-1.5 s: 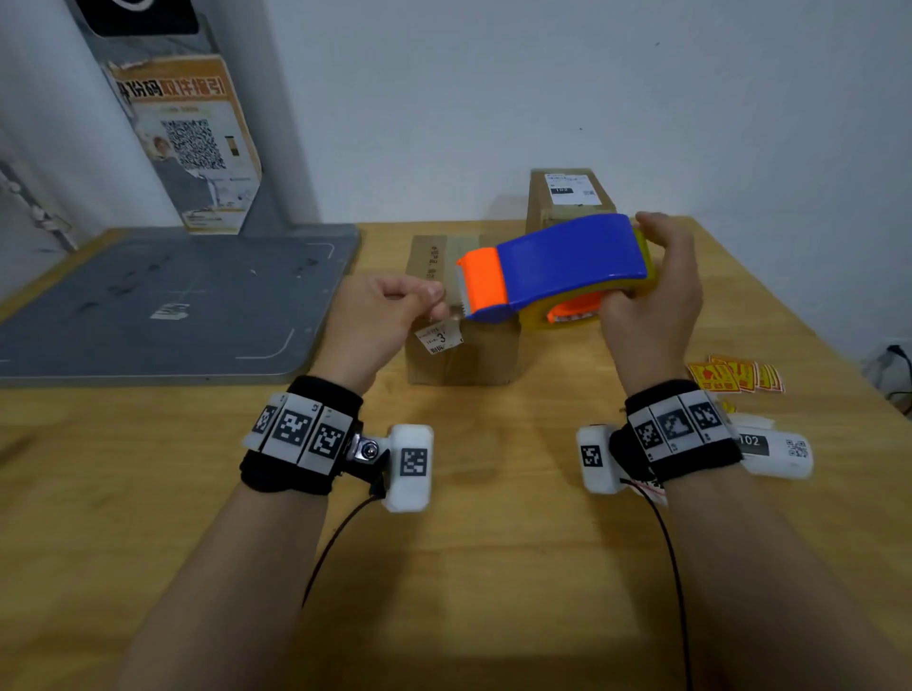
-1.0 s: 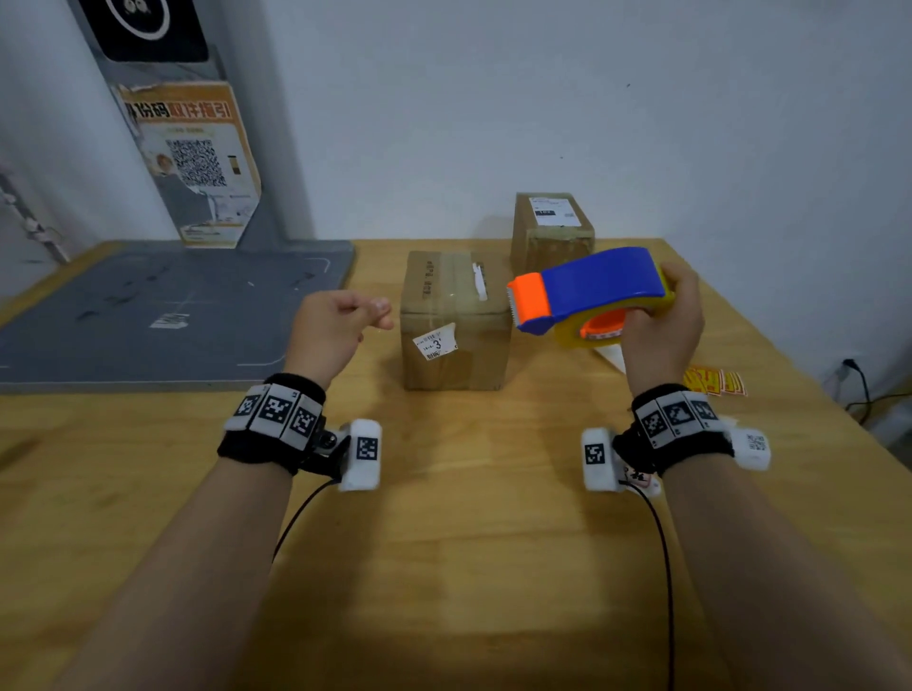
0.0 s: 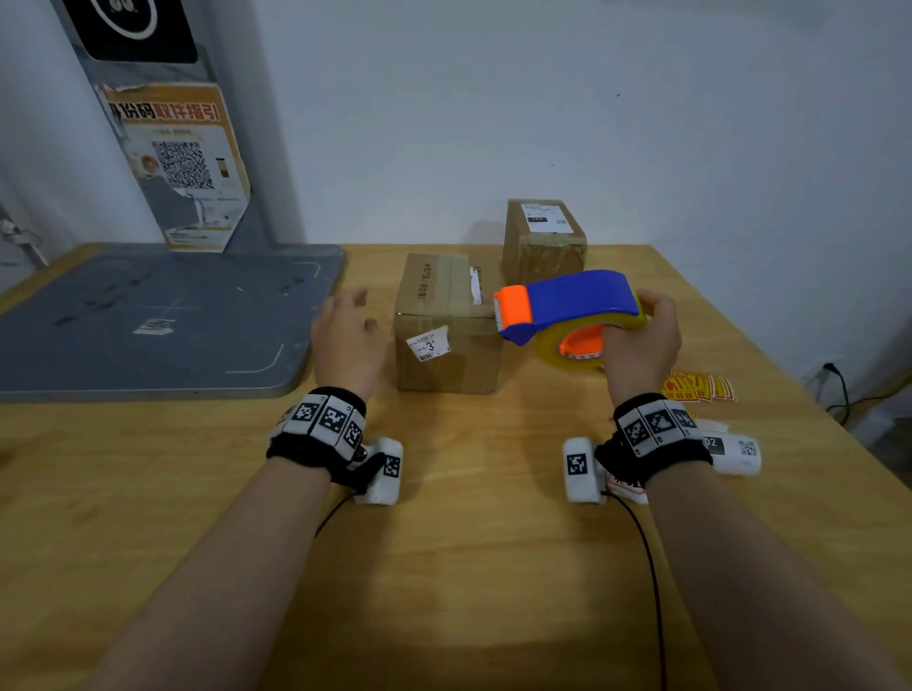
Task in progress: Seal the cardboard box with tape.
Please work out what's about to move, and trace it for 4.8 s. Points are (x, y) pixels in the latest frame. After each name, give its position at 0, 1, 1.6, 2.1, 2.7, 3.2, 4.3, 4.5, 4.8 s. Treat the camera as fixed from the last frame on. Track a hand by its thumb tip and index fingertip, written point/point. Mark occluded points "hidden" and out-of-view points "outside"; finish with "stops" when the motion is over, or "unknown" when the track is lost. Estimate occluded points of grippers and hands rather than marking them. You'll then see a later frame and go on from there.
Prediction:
blue and orange tape dispenser: (576, 315) (600, 311) (603, 300) (596, 306) (586, 393) (596, 389) stops
cardboard box with printed text: (447, 323) (447, 323) (447, 323) (447, 323) (447, 323) (464, 325) (416, 387) (414, 418) (416, 418)
left hand: (372, 316)/(364, 291) (476, 312)/(472, 302) (478, 326)/(541, 300) (523, 335)/(547, 325) (499, 303)/(500, 234) (465, 298)/(395, 291) (360, 337)/(377, 374) (340, 369)/(357, 406) (342, 379)/(358, 399)
right hand: (614, 318)/(632, 293) (646, 320)/(652, 287) (664, 307)/(654, 261) (653, 271)/(632, 239) (613, 373)/(609, 361) (465, 291)/(512, 294) (488, 331)/(501, 380) (497, 355)/(483, 396) (496, 357)/(486, 369)

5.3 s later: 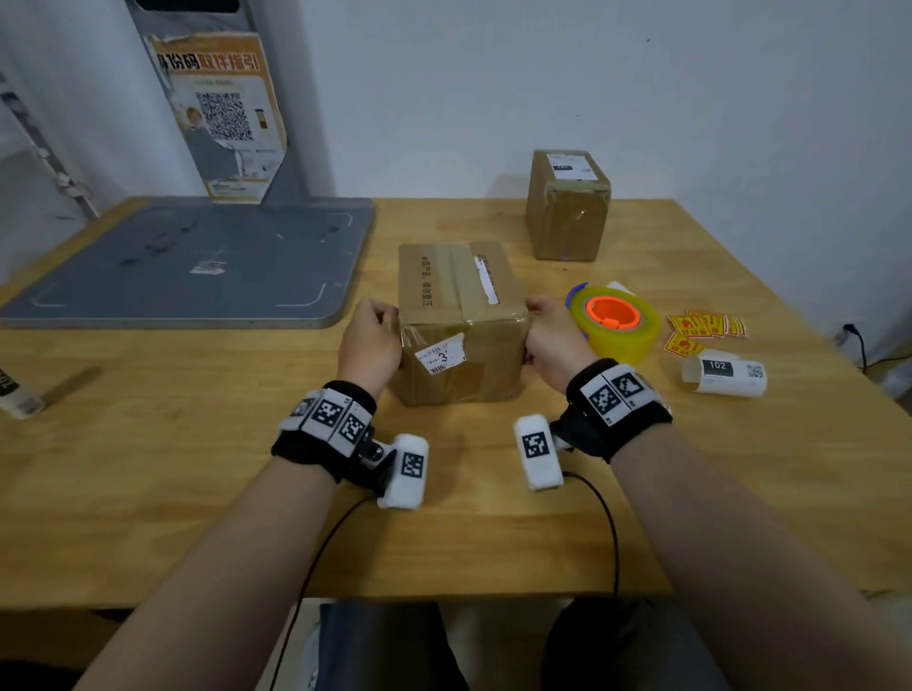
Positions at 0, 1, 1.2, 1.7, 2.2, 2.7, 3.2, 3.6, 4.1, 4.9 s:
blue and orange tape dispenser: (611, 322) (611, 322) (611, 322) (611, 322) (611, 322) (611, 322) (602, 324) (614, 282) (590, 229) (572, 232)
cardboard box with printed text: (460, 323) (462, 319) (457, 315) (436, 280) (444, 275) (472, 276) (501, 294) stops
left hand: (386, 309)/(399, 315) (401, 251)/(384, 229) (416, 260)/(397, 238) (362, 239)/(366, 252) (403, 256)/(368, 238) (426, 260)/(423, 261) (419, 246)/(435, 251) (440, 234)/(441, 213) (537, 195)/(527, 213) (488, 213)/(495, 213)
right hand: (513, 305)/(506, 314) (471, 274)/(465, 280) (443, 306)/(450, 322) (492, 253)/(485, 249) (456, 281)/(459, 260) (506, 254)/(509, 243) (613, 316)/(643, 301) (633, 293)/(656, 261) (613, 239)/(649, 138) (610, 240)/(601, 164)

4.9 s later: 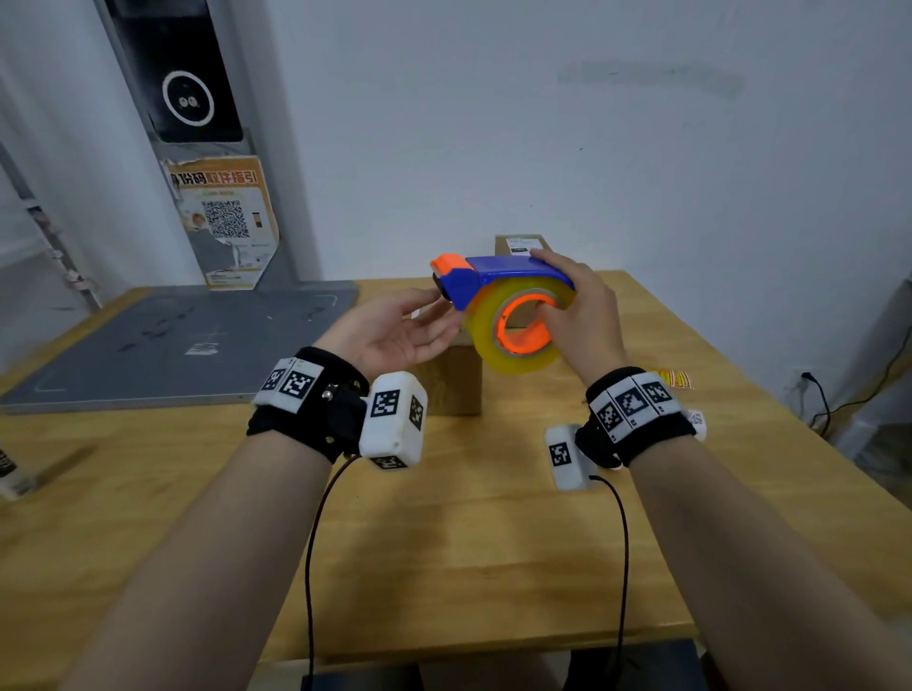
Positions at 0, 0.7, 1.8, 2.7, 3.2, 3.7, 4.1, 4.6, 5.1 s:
blue and orange tape dispenser: (510, 308) (522, 309) (524, 305) (527, 303) (523, 298) (534, 300) (578, 314) (570, 327) (559, 337)
left hand: (442, 296)/(448, 296) (460, 284)/(460, 295) (467, 296)/(475, 303) (485, 292)/(476, 307) (477, 307)/(476, 316) (452, 309)/(454, 315) (376, 312)/(378, 320) (361, 339)/(358, 355) (377, 342)/(381, 352)
right hand: (547, 312)/(532, 254) (554, 317)/(544, 265) (542, 312)/(546, 276) (560, 310)/(551, 257) (561, 304)/(551, 246) (578, 310)/(570, 254) (621, 322)/(615, 269) (621, 341)/(615, 280) (609, 349)/(599, 294)

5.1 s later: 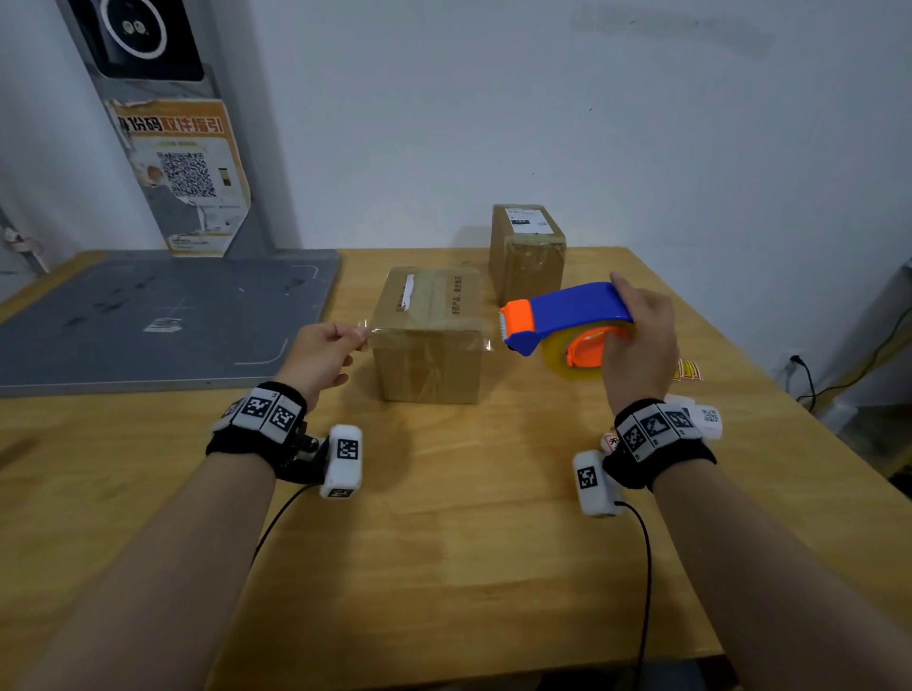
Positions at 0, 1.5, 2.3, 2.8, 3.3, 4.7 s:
blue and orange tape dispenser: (574, 328) (584, 344) (568, 363) stops
cardboard box with printed text: (429, 335) (429, 335) (436, 330) (450, 322) (451, 315) (453, 311)
left hand: (365, 326)/(369, 336) (509, 306)/(521, 272) (422, 308)/(372, 290) (451, 300)/(429, 301) (423, 300)/(420, 302) (452, 318)/(448, 294)
right hand: (623, 339)/(616, 277) (621, 318)/(584, 302) (498, 290)/(524, 283) (456, 297)/(490, 295) (490, 288)/(493, 295) (449, 316)/(450, 297)

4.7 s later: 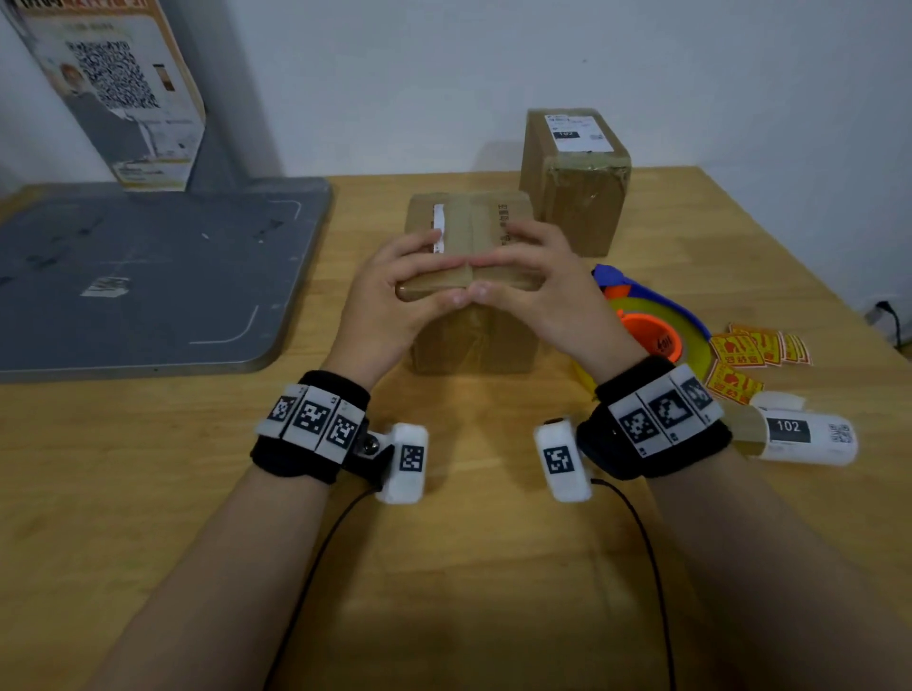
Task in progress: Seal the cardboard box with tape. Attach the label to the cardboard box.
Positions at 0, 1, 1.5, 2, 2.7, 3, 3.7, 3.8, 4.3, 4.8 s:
white shipping label marked 102: (798, 436) (798, 436) (798, 436) (780, 334) (494, 246) (514, 255) (517, 248) (516, 246) (502, 254) (494, 252)
left hand: (469, 291)/(463, 253) (408, 253)/(441, 261) (598, 303)/(636, 302) (689, 322)/(699, 315) (477, 232)/(474, 209) (496, 239)/(499, 222) (491, 235)/(503, 218) (492, 235)/(502, 217) (501, 228)/(495, 219) (497, 230)/(491, 213)
right hand: (465, 288)/(467, 259) (523, 283)/(504, 260) (730, 398)/(744, 350) (734, 359)/(745, 307) (506, 238)/(534, 196) (508, 221)/(514, 216) (520, 210)/(522, 213) (519, 216)/(519, 220) (512, 215)/(514, 224) (518, 216)/(514, 227)

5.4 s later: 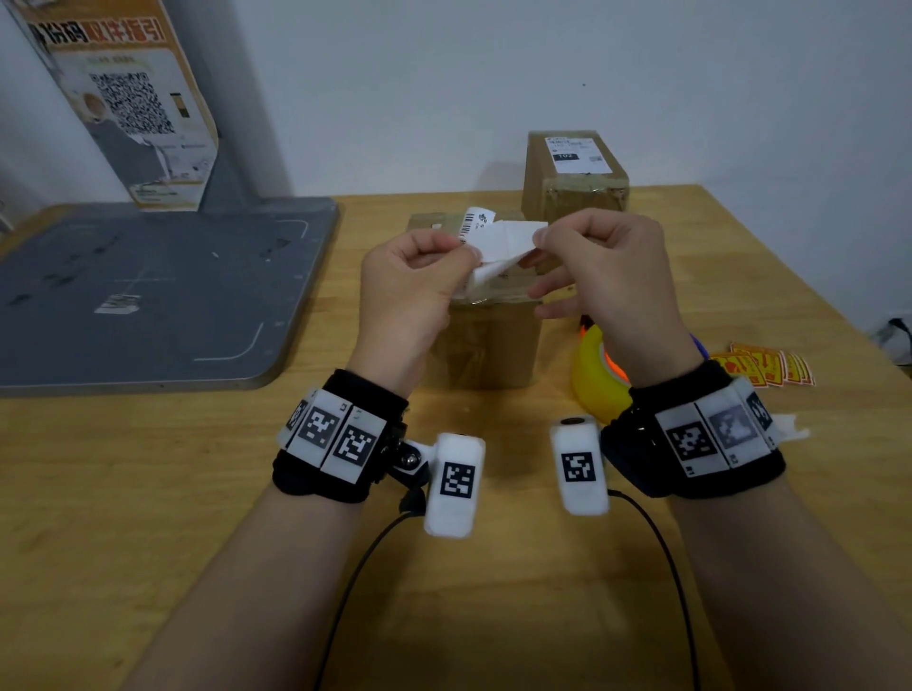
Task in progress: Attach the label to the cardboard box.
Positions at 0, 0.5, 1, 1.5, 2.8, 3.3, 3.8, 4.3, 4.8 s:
white shipping label marked 102: (506, 245) (514, 214) (535, 217) (534, 217) (507, 270) (494, 254) (497, 262) (480, 230) (472, 252)
glossy white backing paper: hidden (464, 222) (454, 226) (419, 242) (291, 370) stops
left hand: (473, 258)/(464, 250) (445, 250)/(422, 252) (405, 241)/(385, 249) (345, 263)/(338, 253) (479, 271)/(556, 329) (474, 264)/(474, 259) (462, 180)/(463, 201) (468, 178)/(466, 160) (455, 221)/(450, 209)
right hand: (539, 235)/(532, 250) (559, 225)/(551, 239) (590, 224)/(576, 233) (601, 213)/(591, 220) (520, 205)/(515, 210) (586, 242)/(597, 189) (527, 279)/(531, 268) (501, 256)/(570, 171) (489, 257)/(510, 167)

